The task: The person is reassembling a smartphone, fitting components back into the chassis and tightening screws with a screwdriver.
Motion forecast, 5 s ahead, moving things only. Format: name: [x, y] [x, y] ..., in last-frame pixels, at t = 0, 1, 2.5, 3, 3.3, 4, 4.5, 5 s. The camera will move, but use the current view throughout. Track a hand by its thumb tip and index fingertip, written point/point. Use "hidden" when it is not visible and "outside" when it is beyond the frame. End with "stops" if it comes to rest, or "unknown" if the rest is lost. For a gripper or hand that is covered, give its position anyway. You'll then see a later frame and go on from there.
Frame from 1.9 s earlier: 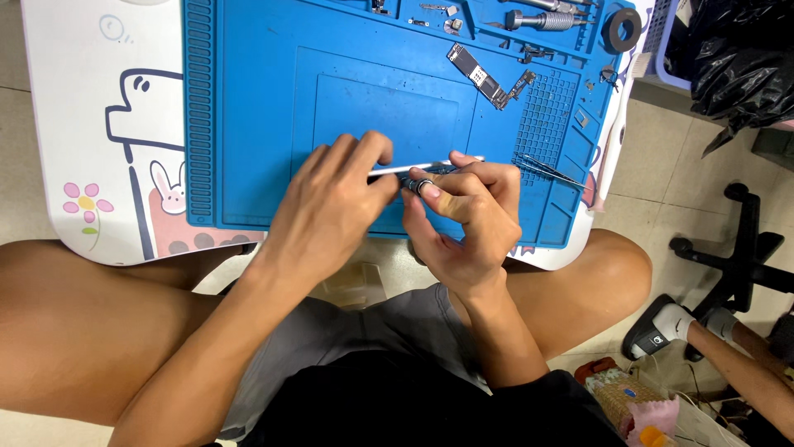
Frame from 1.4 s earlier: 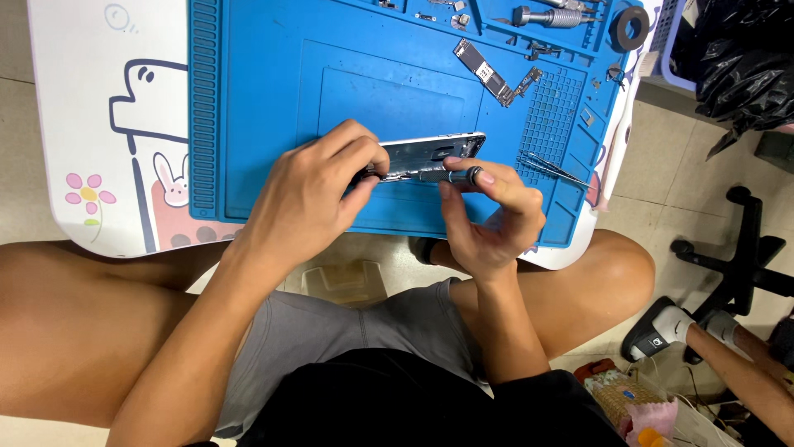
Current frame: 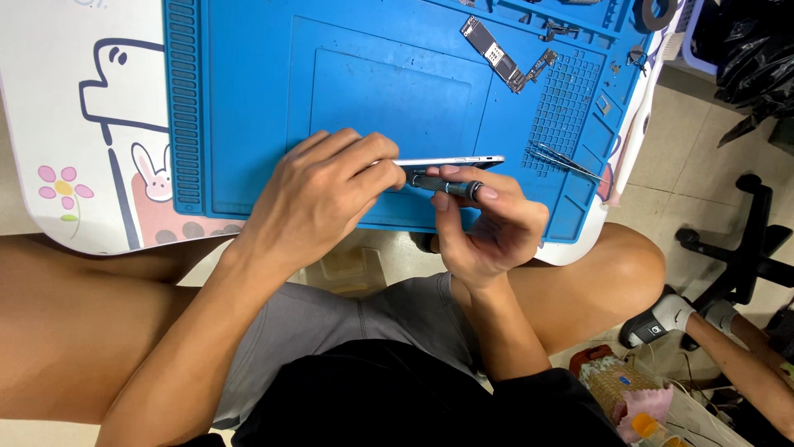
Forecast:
open silver smartphone chassis: [432, 165] [433, 138] [421, 149] stops
light blue precision screwdriver: [440, 185] [766, 72] [666, 2] [697, 49] [568, 123] [494, 141] stops
left hand: [378, 163]/[387, 183] [403, 164]/[413, 123] [401, 172]/[421, 118] [415, 168]/[409, 118] [438, 177]/[439, 143] [432, 160]/[432, 158] stops
right hand: [445, 193]/[488, 194] outside [651, 16]/outside [717, 51]/outside [601, 131]/[646, 99] [524, 141]/[549, 113] stops

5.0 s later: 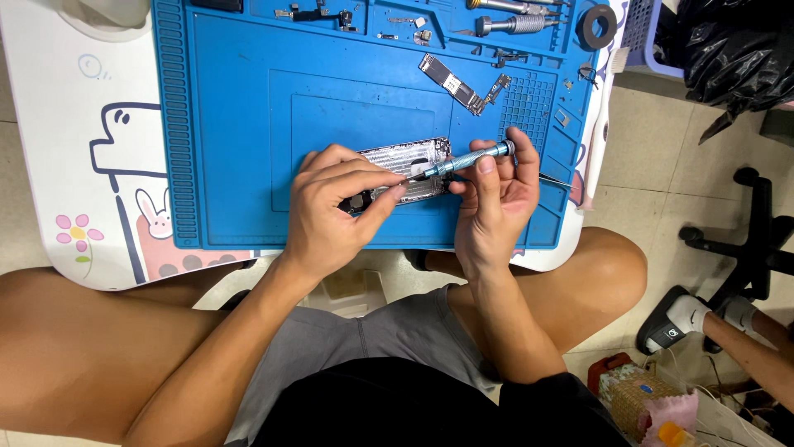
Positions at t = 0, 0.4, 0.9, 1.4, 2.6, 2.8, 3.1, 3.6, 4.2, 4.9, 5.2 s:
open silver smartphone chassis: [393, 173] [393, 173] [393, 173] [393, 173] [391, 175] [389, 176] [390, 182] [394, 187] [401, 193] [378, 186] [380, 184]
light blue precision screwdriver: [462, 161] [469, 165] [470, 177] [466, 190] [477, 171] [466, 176] [467, 175] [479, 182] [442, 205] [405, 188] [408, 188]
left hand: [400, 187]/[402, 183] [397, 183]/[403, 181] [397, 182]/[401, 182] [396, 183]/[401, 183] [371, 212]/[370, 211] [368, 216]/[360, 211] [363, 217]/[377, 183] [373, 227]/[395, 160] [358, 194]/[384, 176] [353, 198]/[380, 153] [354, 197]/[379, 154]
right hand: [488, 160]/[511, 134] [493, 166]/[525, 136] [487, 184]/[530, 157] [481, 201]/[530, 179] [497, 176]/[539, 147] [486, 174]/[556, 147] [485, 175]/[530, 155] [497, 181]/[533, 157] [459, 210]/[497, 202] [417, 188]/[443, 177] [420, 189]/[444, 180]

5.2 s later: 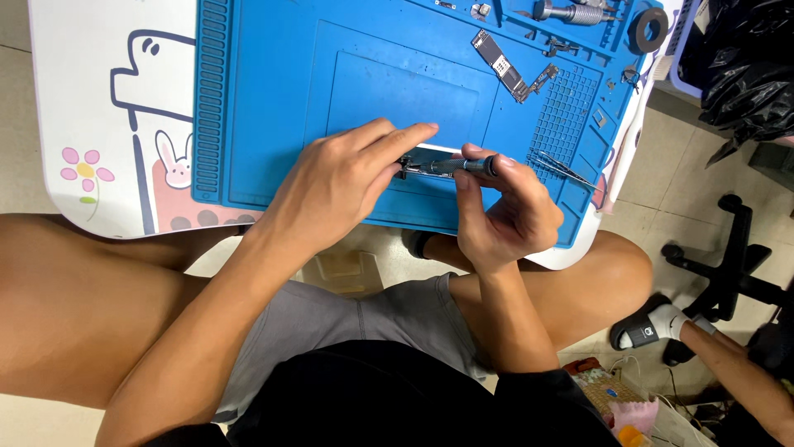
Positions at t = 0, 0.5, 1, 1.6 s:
light blue precision screwdriver: [457, 165] [452, 164] [448, 164] [434, 167]
right hand: [466, 168]/[501, 160] [461, 166]/[493, 158] [458, 166]/[489, 158] [426, 167]/[460, 172]

